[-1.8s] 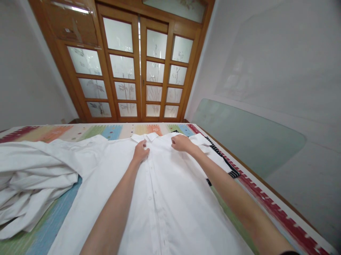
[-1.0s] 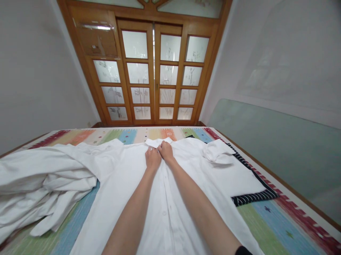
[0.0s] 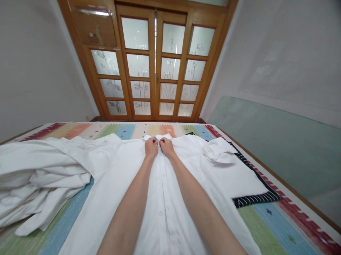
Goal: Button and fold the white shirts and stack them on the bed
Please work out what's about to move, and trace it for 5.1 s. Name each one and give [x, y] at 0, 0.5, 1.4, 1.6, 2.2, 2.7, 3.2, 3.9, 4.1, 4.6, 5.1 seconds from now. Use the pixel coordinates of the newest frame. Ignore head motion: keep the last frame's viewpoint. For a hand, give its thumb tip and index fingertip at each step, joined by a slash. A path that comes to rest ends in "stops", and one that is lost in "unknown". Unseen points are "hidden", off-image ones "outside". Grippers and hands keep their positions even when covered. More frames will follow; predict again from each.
left hand: [157, 141]/[158, 142] [157, 141]/[158, 141] [159, 141]/[159, 143] [159, 141]/[159, 144] [158, 142]/[158, 144] [157, 142]/[158, 144] [157, 142]/[157, 144] [158, 142]/[157, 141] [158, 143]/[156, 141] [157, 144]/[156, 140] [154, 142]/[152, 132]

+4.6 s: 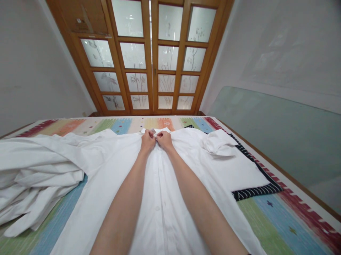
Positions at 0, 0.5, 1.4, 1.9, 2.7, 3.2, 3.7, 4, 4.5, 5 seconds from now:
white button-up shirt: [159, 186] [160, 186] [160, 186] [159, 186] [159, 190] [159, 193] stops
left hand: [154, 138]/[153, 135] [151, 136]/[148, 126] [153, 139]/[153, 137] [149, 139]/[150, 139] [153, 150]/[150, 142] [152, 150]/[151, 143] [150, 153]/[155, 152] [154, 151]/[154, 153] [153, 151]/[154, 151] [153, 144]/[154, 144]
right hand: [157, 137]/[156, 137] [158, 136]/[156, 137] [160, 136]/[158, 136] [160, 138]/[159, 138] [161, 139]/[160, 139] [156, 151]/[157, 144] [157, 152]/[159, 150] [158, 146]/[158, 149] [156, 148]/[155, 151] [157, 151]/[156, 152]

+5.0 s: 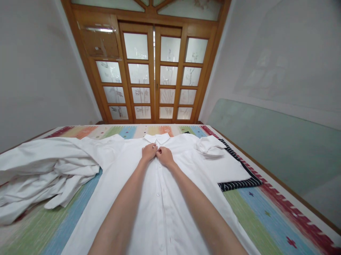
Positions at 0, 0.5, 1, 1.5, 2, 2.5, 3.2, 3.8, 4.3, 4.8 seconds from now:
left hand: [155, 146]/[156, 146] [155, 142]/[156, 144] [151, 143]/[153, 143] [152, 146]/[154, 145] [155, 153]/[156, 152] [156, 152]/[157, 152] [155, 152]/[157, 152] [155, 152]/[156, 152] [159, 149]/[157, 154] [156, 152]/[157, 154]
right hand: [158, 152]/[158, 153] [158, 152]/[157, 153] [159, 150]/[157, 154] [159, 151]/[156, 154] [160, 149]/[157, 153] [157, 150]/[158, 153] [160, 150]/[157, 152] [160, 149]/[157, 153] [160, 145]/[158, 153] [160, 145]/[156, 152]

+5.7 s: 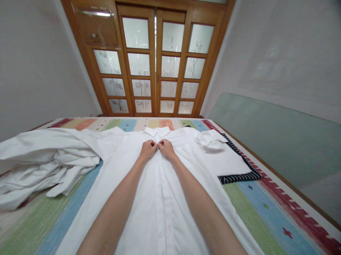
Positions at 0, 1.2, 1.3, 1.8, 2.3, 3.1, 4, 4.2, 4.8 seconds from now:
white button-up shirt: [159, 183] [160, 183] [160, 183] [160, 184] [160, 187] stops
left hand: [156, 145]/[156, 147] [154, 145]/[156, 145] [152, 145]/[156, 145] [153, 145]/[157, 144] [155, 150]/[158, 145] [155, 164]/[157, 162] [156, 164]/[157, 168] stops
right hand: [159, 145]/[158, 146] [159, 145]/[158, 145] [158, 145]/[158, 145] [158, 147]/[158, 145] [156, 157]/[156, 148] [162, 162]/[161, 163] [161, 161]/[161, 164] [160, 162]/[161, 164] [162, 159]/[161, 162]

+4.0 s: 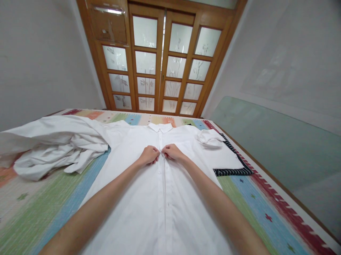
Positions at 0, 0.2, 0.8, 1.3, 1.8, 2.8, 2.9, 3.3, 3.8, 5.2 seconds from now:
left hand: [159, 155]/[159, 158] [160, 154]/[158, 158] [159, 155]/[158, 157] [159, 153]/[161, 154] [162, 153]/[161, 157] [159, 153]/[160, 158] [159, 154]/[160, 158] [160, 154]/[160, 156] [162, 154]/[160, 151] [161, 154]/[160, 154]
right hand: [163, 153]/[164, 155] [163, 153]/[163, 154] [164, 151]/[163, 153] [165, 149]/[162, 152] [165, 146]/[162, 152] [163, 153]/[164, 154] stops

